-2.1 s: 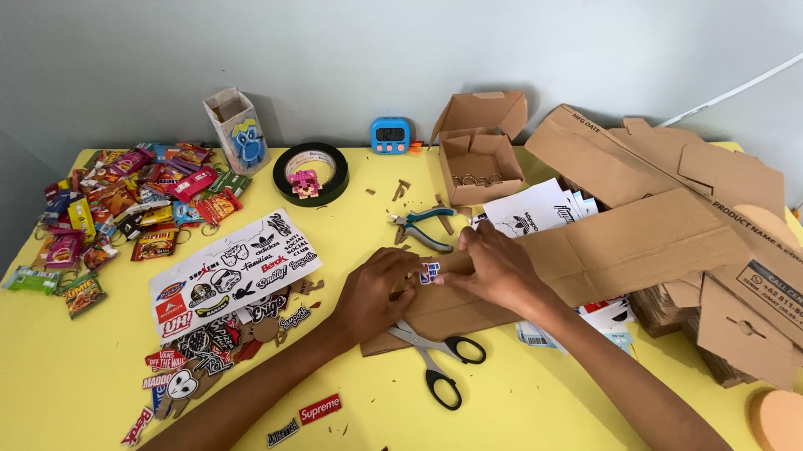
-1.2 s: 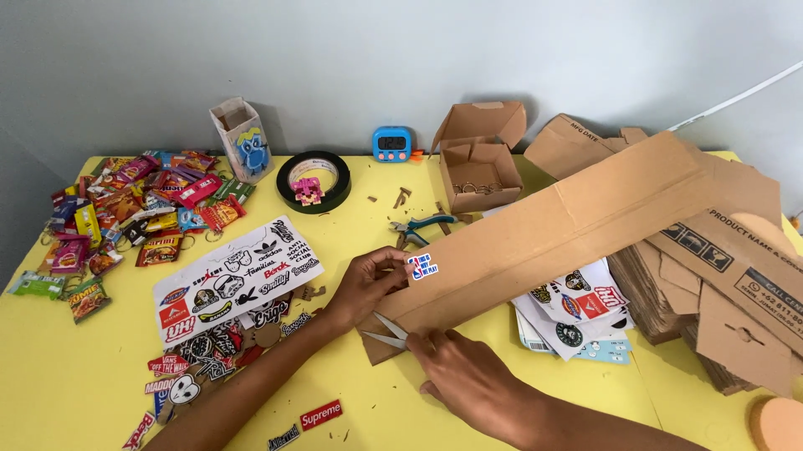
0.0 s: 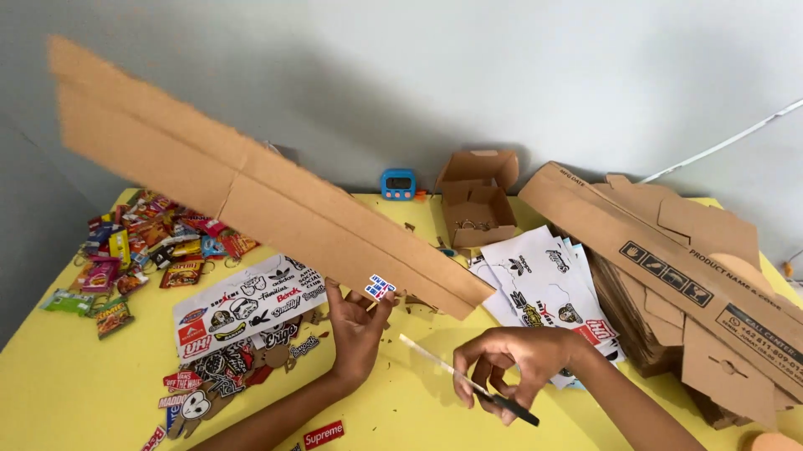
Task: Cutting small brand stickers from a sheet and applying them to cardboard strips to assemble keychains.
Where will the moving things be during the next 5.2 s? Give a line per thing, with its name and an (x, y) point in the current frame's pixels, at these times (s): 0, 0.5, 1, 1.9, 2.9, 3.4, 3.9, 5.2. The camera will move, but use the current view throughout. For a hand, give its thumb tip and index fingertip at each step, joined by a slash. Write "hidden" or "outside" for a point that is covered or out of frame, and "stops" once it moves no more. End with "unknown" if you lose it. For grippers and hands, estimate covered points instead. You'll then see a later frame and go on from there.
black-handled scissors: (477, 387) (463, 331) (458, 342) (456, 343) (458, 347) stops
long cardboard strip: (257, 194) (248, 235) (279, 250) (335, 249) (333, 239) (337, 241) (336, 235) (340, 234)
small blue, white and red NBA sticker: (379, 288) (388, 302) (380, 300) (398, 314) stops
left hand: (387, 294)/(347, 263) (384, 308)/(357, 278) (373, 302)/(364, 290) (393, 312)/(383, 292) (401, 315)/(385, 294) (402, 318)/(387, 293) (402, 317)/(389, 294) (403, 318)/(392, 302)
right hand: (505, 426)/(474, 395) (491, 347)/(464, 352) (471, 362)/(459, 375) (458, 360)/(448, 369) (466, 319)/(456, 355) (459, 336)/(452, 358) (457, 355)/(453, 363) (467, 342)/(457, 362)

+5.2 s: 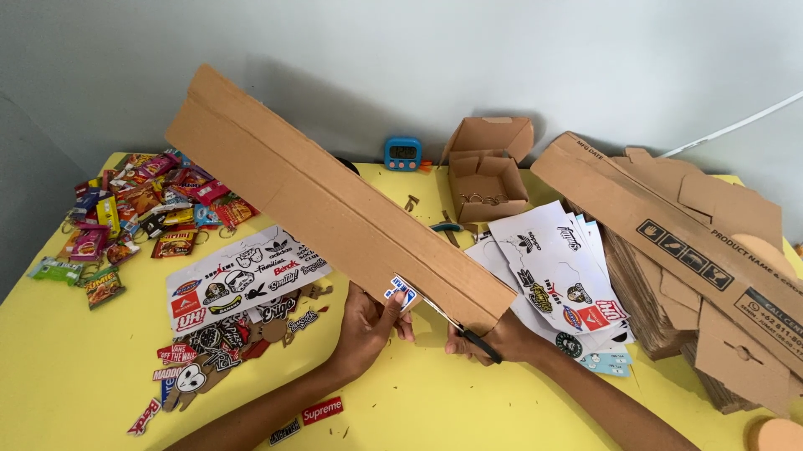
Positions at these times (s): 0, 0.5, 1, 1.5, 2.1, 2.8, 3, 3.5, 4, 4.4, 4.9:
black-handled scissors: (458, 327) (459, 330) (453, 327) (464, 354) (471, 360) (463, 314) (458, 307) (454, 309) (444, 332) stops
long cardboard strip: (333, 204) (339, 210) (335, 201) (317, 125) (594, 306) (536, 275) stops
small blue, white and red NBA sticker: (400, 292) (402, 294) (397, 288) (371, 249) (430, 267) (419, 262) stops
left hand: (401, 295)/(389, 278) (402, 297)/(392, 282) (403, 296)/(387, 271) (374, 259)/(369, 263) (433, 266)/(432, 267) (421, 254)/(411, 263) (414, 256)/(407, 260) (413, 255)/(415, 250) (413, 254)/(417, 251) (412, 251)/(416, 248) (420, 252)/(408, 273)
right hand: (466, 319)/(456, 338) (452, 347)/(455, 347) (444, 356)/(450, 348) (443, 383)/(455, 372) (466, 413)/(460, 406) (446, 322)/(450, 349) (442, 313)/(443, 341) (445, 302)/(447, 348) (428, 320)/(437, 381) (437, 314)/(427, 374) (449, 310)/(428, 378)

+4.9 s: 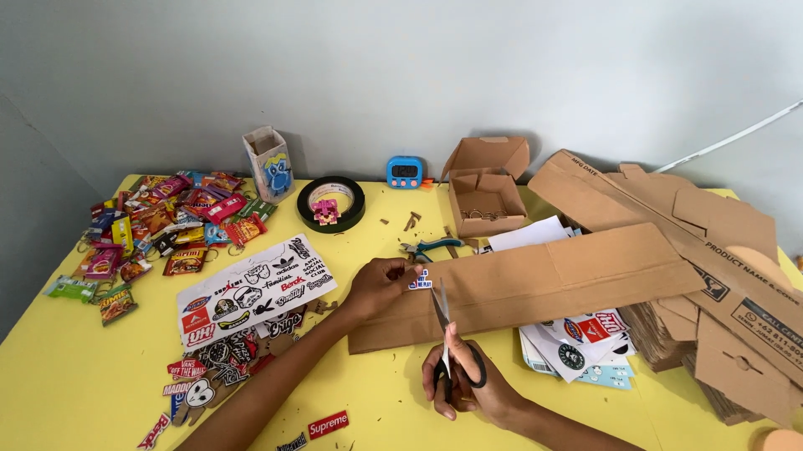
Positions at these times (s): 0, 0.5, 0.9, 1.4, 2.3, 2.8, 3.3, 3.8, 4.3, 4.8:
black-handled scissors: (448, 341) (446, 343) (445, 344) (449, 363) (460, 319) (464, 321) (456, 329) (454, 332) stops
long cardboard strip: (529, 286) (531, 289) (532, 290) (569, 227) (381, 140) (412, 139) (411, 141) (405, 144) (432, 146) (430, 148)
small blue, white and red NBA sticker: (419, 279) (419, 280) (419, 283) (428, 262) (409, 263) (411, 263) (417, 269) (413, 270) (423, 280) (422, 280)
left hand: (422, 266)/(411, 287) (423, 269)/(421, 280) (425, 270)/(393, 286) (424, 253)/(423, 268) (412, 271)/(404, 270) (412, 269)/(408, 267) (418, 275)/(416, 278) (415, 271)/(410, 283) (426, 284)/(426, 286) (426, 283)/(426, 290)
right hand: (451, 322)/(431, 390) (447, 329)/(431, 394) (443, 329)/(431, 402) (444, 368)/(425, 403) (454, 331)/(452, 365) (455, 328)/(463, 369) (444, 333)/(452, 371) (439, 339)/(450, 372) (432, 345)/(446, 369) (429, 346)/(444, 366)

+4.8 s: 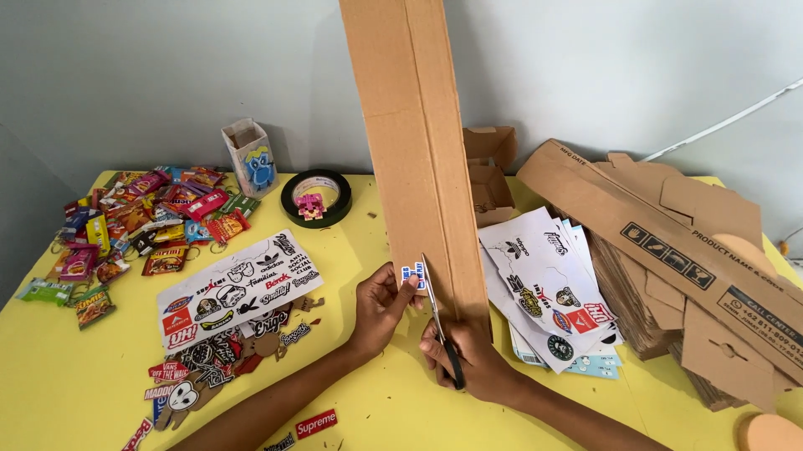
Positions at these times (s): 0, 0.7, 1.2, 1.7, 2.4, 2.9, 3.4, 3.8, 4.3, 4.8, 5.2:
black-handled scissors: (439, 330) (440, 330) (442, 325) (443, 323) (447, 323) (448, 323) (454, 338) (440, 367) (475, 296) (479, 289) (477, 289)
long cardboard strip: (418, 140) (424, 144) (430, 140) (419, 142) (435, 142) (436, 142) (504, 162) (559, 265) (529, 294) stops
small blue, white and red NBA sticker: (413, 276) (418, 279) (419, 279) (420, 279) (425, 278) (427, 278) (434, 281) (424, 298) (416, 287) stops
left hand: (417, 279)/(417, 286) (421, 283)/(420, 287) (424, 284)/(421, 290) (424, 284)/(425, 283) (429, 280)/(427, 287) (432, 280)/(434, 280) (436, 284)/(445, 279) (427, 282)/(408, 301) (415, 278)/(418, 281) (409, 279)/(417, 264) (417, 287)/(419, 261)
right hand: (420, 343)/(436, 362) (423, 341)/(433, 359) (430, 335)/(437, 357) (425, 336)/(437, 356) (428, 333)/(445, 356) (428, 329)/(443, 362) (454, 345)/(435, 360) (440, 356)/(412, 394) (466, 298)/(445, 310) (470, 281)/(445, 301) (468, 282)/(444, 301)

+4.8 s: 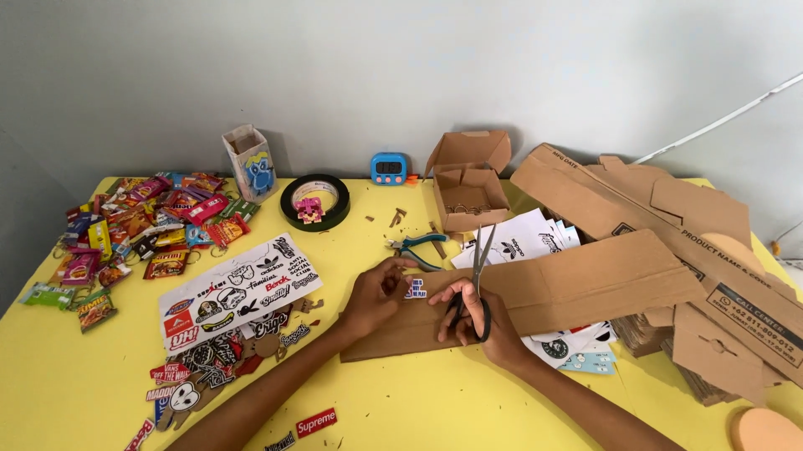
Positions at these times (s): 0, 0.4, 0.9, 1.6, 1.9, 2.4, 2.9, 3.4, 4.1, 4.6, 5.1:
black-handled scissors: (476, 288) (474, 288) (458, 299) (436, 348) (435, 344) (436, 346) (439, 336) (436, 337) (440, 332) stops
left hand: (407, 280)/(415, 266) (415, 288)/(416, 262) (413, 285)/(418, 266) (417, 282)/(417, 271) (417, 280)/(416, 270) (419, 283)/(418, 275) (420, 283)/(418, 279) (419, 281)/(417, 277) (419, 283)/(420, 276) (421, 290)/(423, 282) (421, 289)/(423, 280)
right hand: (466, 281)/(443, 301) (465, 281)/(442, 301) (467, 284)/(431, 337) (433, 327)/(419, 392) (428, 332)/(427, 385) (425, 336)/(434, 382) (436, 313)/(430, 369) (424, 323)/(432, 368) (432, 314)/(433, 363) (438, 303)/(434, 354) (425, 319)/(437, 359)

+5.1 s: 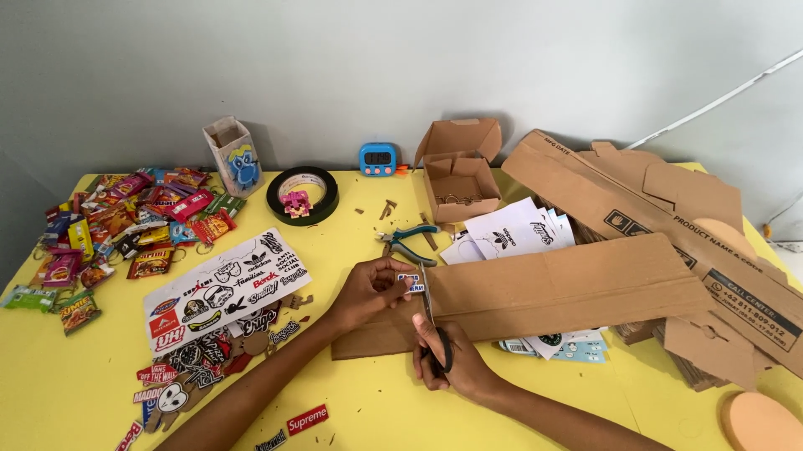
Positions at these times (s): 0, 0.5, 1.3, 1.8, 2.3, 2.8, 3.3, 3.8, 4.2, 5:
black-handled scissors: (430, 321) (451, 299) (447, 264) (459, 255) (451, 263) (440, 278) (430, 293) stops
small blue, white and red NBA sticker: (410, 282) (409, 278) (409, 275) (417, 259) (413, 254) (394, 238) (392, 239) (392, 244) (394, 243) (404, 241)
left hand: (412, 282)/(415, 273) (412, 282)/(409, 267) (408, 277)/(410, 252) (415, 267)/(414, 258) (409, 261)/(407, 256) (389, 248)/(390, 244) (389, 248)/(390, 246) (396, 252)/(397, 259) (397, 250)/(398, 258) (408, 249)/(415, 250)
right hand: (417, 313)/(429, 353) (433, 293)/(430, 328) (424, 273)/(425, 270) (434, 265)/(434, 265) (426, 269)/(429, 269) (426, 281)/(415, 297) (416, 300)/(417, 317) (412, 296)/(416, 315) (415, 299)/(418, 318) (426, 296)/(424, 317)

